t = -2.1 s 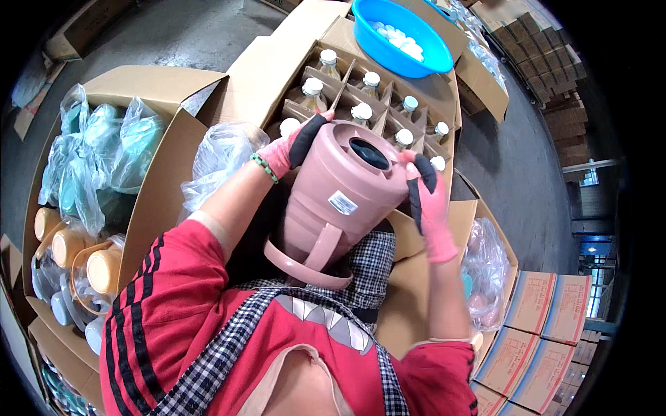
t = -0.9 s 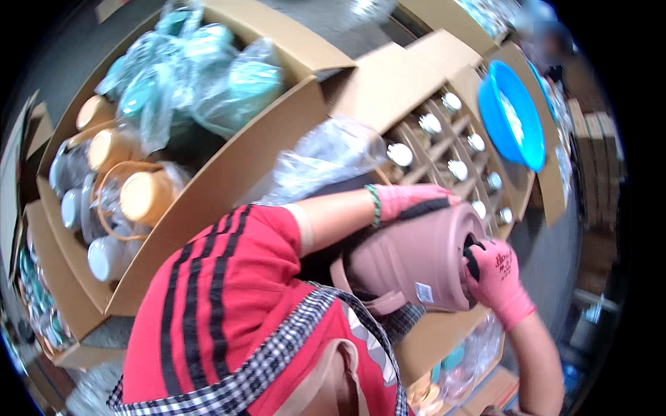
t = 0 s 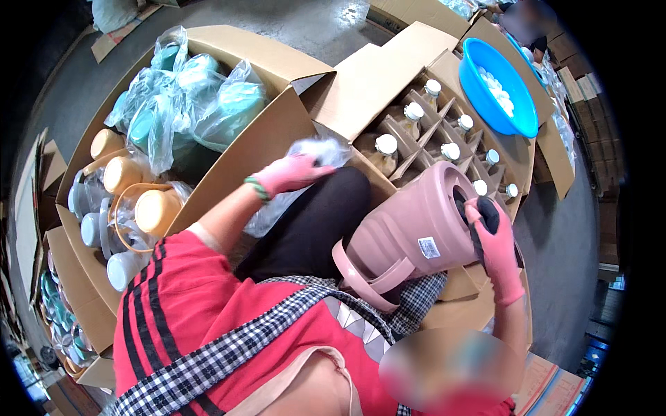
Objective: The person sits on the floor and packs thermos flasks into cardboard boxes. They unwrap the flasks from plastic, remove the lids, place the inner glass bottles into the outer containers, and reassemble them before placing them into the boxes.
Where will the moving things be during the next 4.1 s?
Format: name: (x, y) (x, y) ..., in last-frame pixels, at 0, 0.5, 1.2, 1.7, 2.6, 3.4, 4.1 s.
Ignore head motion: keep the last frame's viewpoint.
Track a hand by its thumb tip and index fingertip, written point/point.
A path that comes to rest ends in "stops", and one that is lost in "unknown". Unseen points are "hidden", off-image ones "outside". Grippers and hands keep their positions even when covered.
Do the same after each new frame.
pink thermos flask: (401, 237) (417, 277) (417, 277) (444, 236) (511, 274) (511, 312) (463, 252)
clear plastic bag: (312, 161) (430, 151) (471, 130) (436, 198) (463, 307) (453, 325) (400, 284)
left hand: (335, 174)/(319, 164) (433, 255)/(444, 232) (426, 134)/(433, 151) (342, 249)/(355, 242) (352, 271)/(351, 259) (329, 268)/(339, 252) (269, 38)/(305, 14)
right hand: (468, 213)/(471, 213) (478, 242)/(488, 218) (459, 211)/(454, 206) (428, 282)/(429, 269) (516, 329)/(525, 319) (494, 374)/(518, 371) (418, 316)/(449, 293)

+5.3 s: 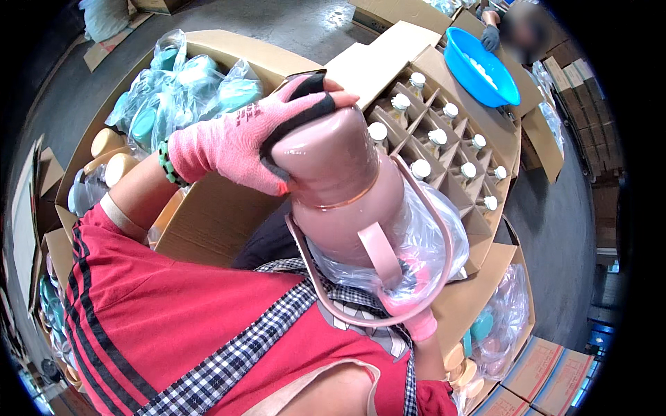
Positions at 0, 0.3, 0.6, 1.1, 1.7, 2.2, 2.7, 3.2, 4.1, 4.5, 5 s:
pink thermos flask: (364, 224) (389, 206) (411, 197) (122, 42) outside (103, 114) (180, 119) (220, 116) (166, 153) (157, 156) (152, 161)
pink thermos cup lid: (325, 154) (374, 125) (447, 106) hidden (96, 34) (95, 77) (171, 34) (275, 20) (150, 168) (151, 187) (129, 174)
clear plastic bag: (411, 244) (396, 255) (363, 248) (148, 100) (223, 34) (145, 130) (198, 153) (209, 149) (200, 118) (195, 127) (179, 156)
left hand: (295, 188)/(348, 92) (275, 84)/(311, 39) (312, 143)/(350, 145) unknown
right hand: (372, 288)/(394, 259) (416, 265)/(434, 244) (457, 237)/(481, 203) outside outside (178, 46)/(170, 21) (254, 67)/(247, 43) (307, 76)/(306, 48) (227, 109)/(217, 104) (249, 102)/(243, 115) (261, 87)/(271, 83)

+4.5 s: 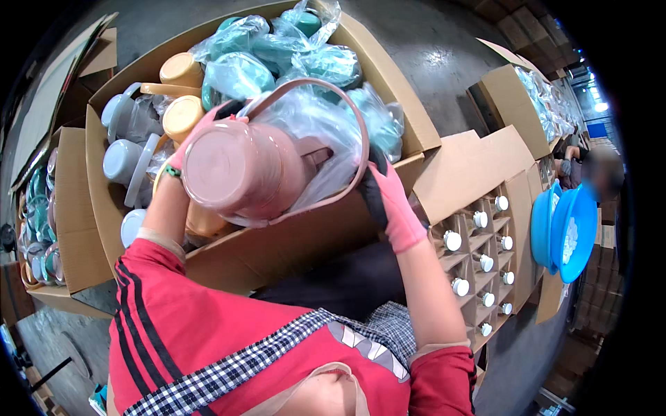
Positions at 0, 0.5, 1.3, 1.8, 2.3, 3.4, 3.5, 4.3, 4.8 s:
pink thermos flask: (279, 166) (255, 153) (301, 178) (297, 186) stops
pink thermos cup lid: (229, 166) (206, 134) (285, 157) stops
clear plastic bag: (317, 151) (273, 153) (295, 145) (283, 150) stops
teal thermos flask: (239, 81) (239, 81) (239, 81) (239, 81) (281, 82) (427, 270) (432, 265) (423, 308) (432, 395)
clear plastic bag: (239, 77) (239, 77) (239, 77) (234, 74) (286, 62) (448, 274) (445, 268) (394, 361) (458, 342)
left hand: (236, 114)/(247, 107) (178, 106)/(196, 105) (272, 179)/(274, 139) (225, 83)/(212, 77) outside (480, 402)/(542, 274) (398, 350)/(429, 290) (444, 294)/(447, 290) (453, 335)/(455, 323)
right hand: (363, 149)/(348, 151) (378, 139)/(381, 134) (377, 258)/(389, 237) (387, 306)/(405, 288) (395, 315)/(407, 301) (432, 299)/(433, 288) (438, 304)/(439, 292) (419, 355)/(422, 341) outside

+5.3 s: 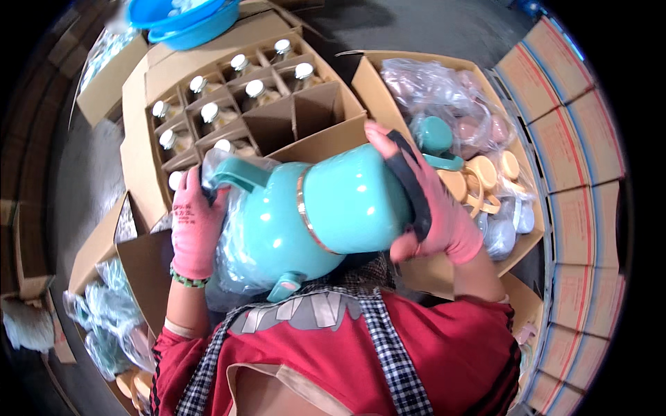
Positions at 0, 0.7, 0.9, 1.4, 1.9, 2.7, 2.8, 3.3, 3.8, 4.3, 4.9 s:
teal thermos flask: (286, 220) (267, 214) (265, 212) (234, 229) (221, 185) (214, 216) (223, 201) (202, 220) (194, 224) (183, 231) (183, 231)
clear plastic bag: (237, 229) (230, 248) (230, 245) (213, 280) (232, 279) (212, 290) stops
teal thermos base cap: hidden hidden hidden (168, 254) (178, 111) (175, 167) (191, 154) (154, 184) (156, 178) (120, 161) (72, 174)
left hand: (224, 188)/(200, 168) (223, 181)/(203, 169) (223, 181)/(203, 168) (189, 270)/(184, 258) (248, 317)/(254, 301) (129, 183)/(148, 166) (165, 195)/(161, 170) (108, 198)/(133, 178) (121, 203)/(130, 185) (145, 209)/(104, 189) (72, 205)/(74, 192)
right hand: (384, 263)/(374, 135) (327, 162)/(334, 114) (329, 150)/(346, 92) (262, 169)/(273, 110) (260, 261)/(267, 243) (183, 130)/(183, 135) (210, 111)/(198, 133) (171, 170)/(177, 138) (180, 148)/(179, 136) (147, 85)/(146, 73) (138, 63)/(140, 105)

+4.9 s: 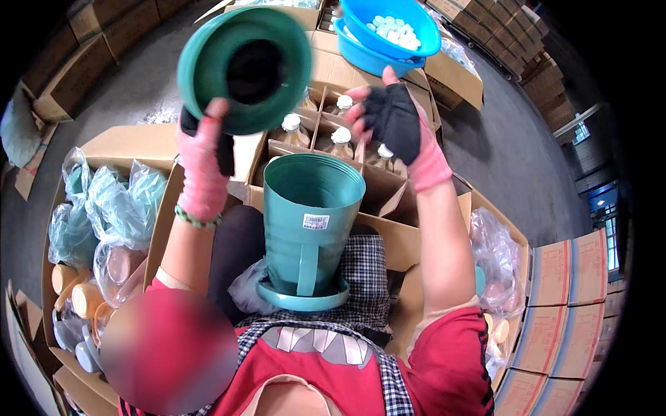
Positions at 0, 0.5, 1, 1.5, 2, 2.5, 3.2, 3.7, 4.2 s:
teal thermos flask: (308, 234) (309, 242) (311, 240) (312, 244) (316, 235) (316, 235) (316, 235) (318, 245) (326, 240)
teal thermos base cap: (246, 71) (236, 133) (237, 133) (238, 132) (233, 139) (206, 126) (238, 165) (223, 195) (256, 134)
silver glass inner bottle: hidden hidden hidden hidden (361, 179) (393, 86) (340, 144) (317, 188) (336, 191)
left hand: (219, 99)/(221, 86) (210, 152)/(221, 141) (210, 151)/(224, 140) (211, 151)/(223, 139) (211, 161)/(217, 149) (253, 115)/(268, 101) (279, 164)/(286, 157) (257, 169)/(274, 163) (245, 124)/(256, 105)
right hand: (392, 71)/(353, 96) (335, 177)/(327, 171) (329, 189)/(331, 187) (324, 188)/(325, 186) (348, 164)/(362, 142) (491, 136)/(480, 139) (376, 145)/(390, 116) (324, 205)/(325, 177) (385, 102)/(352, 119)

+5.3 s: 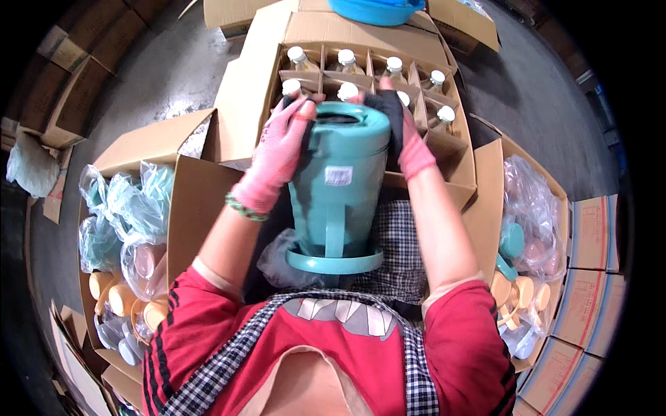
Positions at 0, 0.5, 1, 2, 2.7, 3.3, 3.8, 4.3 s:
teal thermos flask: (335, 198) (330, 197) (329, 201) (330, 212) (327, 217) (343, 206) (383, 205) (355, 207)
clear plastic bag: (279, 260) (279, 260) (279, 260) (279, 260) (279, 260) (279, 260) (300, 265) (105, 125)
teal thermos base cap: (338, 124) (327, 127) (328, 128) (346, 145) (360, 168) (364, 148) (433, 140) (377, 130)
left hand: (305, 106)/(308, 96) (274, 106)/(286, 111) (290, 116)/(298, 109) (288, 118)/(325, 121) (300, 133)/(330, 138) (298, 125)/(327, 128) (302, 266)/(301, 231) (48, 158)/(33, 156)
right hand: (392, 79)/(365, 95) (388, 119)/(364, 108) (376, 106)/(349, 109) (373, 144)/(363, 132) (382, 162)/(372, 161) (386, 209)/(400, 202) (415, 238)/(404, 255) (370, 247)/(368, 255)

